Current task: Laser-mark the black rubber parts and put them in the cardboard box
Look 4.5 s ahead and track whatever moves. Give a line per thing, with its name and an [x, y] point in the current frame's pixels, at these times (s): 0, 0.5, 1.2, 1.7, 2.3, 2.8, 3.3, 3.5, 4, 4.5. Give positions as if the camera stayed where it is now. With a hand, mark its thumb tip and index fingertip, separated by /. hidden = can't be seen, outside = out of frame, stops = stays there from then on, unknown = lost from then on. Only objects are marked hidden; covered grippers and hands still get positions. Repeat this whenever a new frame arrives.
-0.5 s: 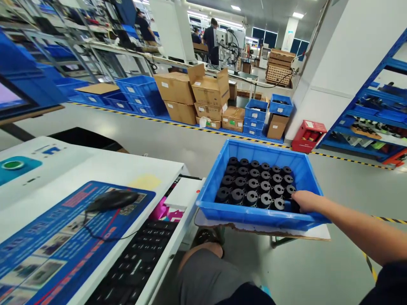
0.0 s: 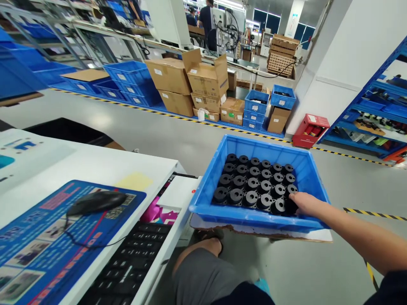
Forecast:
right hand: [300, 214]/[292, 203] [259, 244]/[254, 226] unknown

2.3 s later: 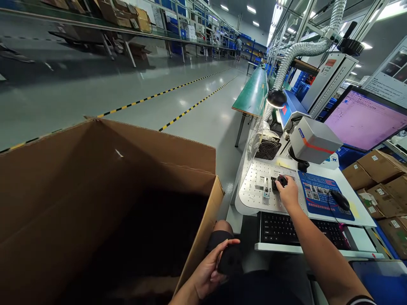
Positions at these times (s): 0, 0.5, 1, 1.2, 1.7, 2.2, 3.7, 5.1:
black rubber part: [230, 259] [232, 258] [233, 257] [233, 256] [229, 240] [225, 244] [224, 239] [231, 241]
left hand: [228, 242]/[238, 243] [230, 241]/[239, 242] [231, 241]/[239, 242] [231, 238]/[237, 241] [234, 243]/[228, 233] [238, 251]/[227, 229] [236, 243]/[226, 228] [239, 243]/[228, 229]
right hand: [277, 180]/[283, 176] [275, 180]/[283, 176] [277, 186]/[282, 177] [278, 186]/[282, 177] [278, 186]/[285, 178] [283, 185]/[288, 181] [274, 184]/[283, 175] [281, 189]/[285, 179]

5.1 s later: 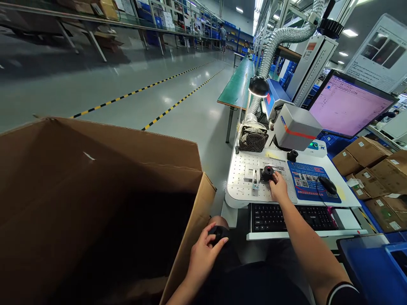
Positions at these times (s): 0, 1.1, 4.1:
black rubber part: [219, 236] [224, 234] [269, 240]
left hand: [227, 237]/[216, 224] [230, 235]/[220, 225] [265, 225]/[261, 236]
right hand: [270, 180]/[273, 171] [285, 232]/[282, 218] unknown

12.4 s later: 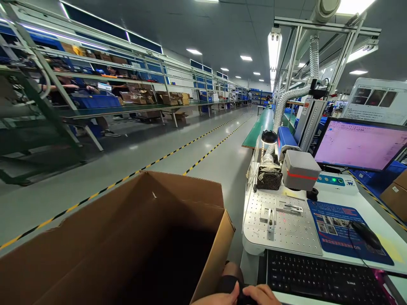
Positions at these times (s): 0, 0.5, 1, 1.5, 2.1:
black rubber part: hidden [275, 284] [287, 215] stops
black rubber part: hidden outside [219, 297] [217, 293] [218, 292]

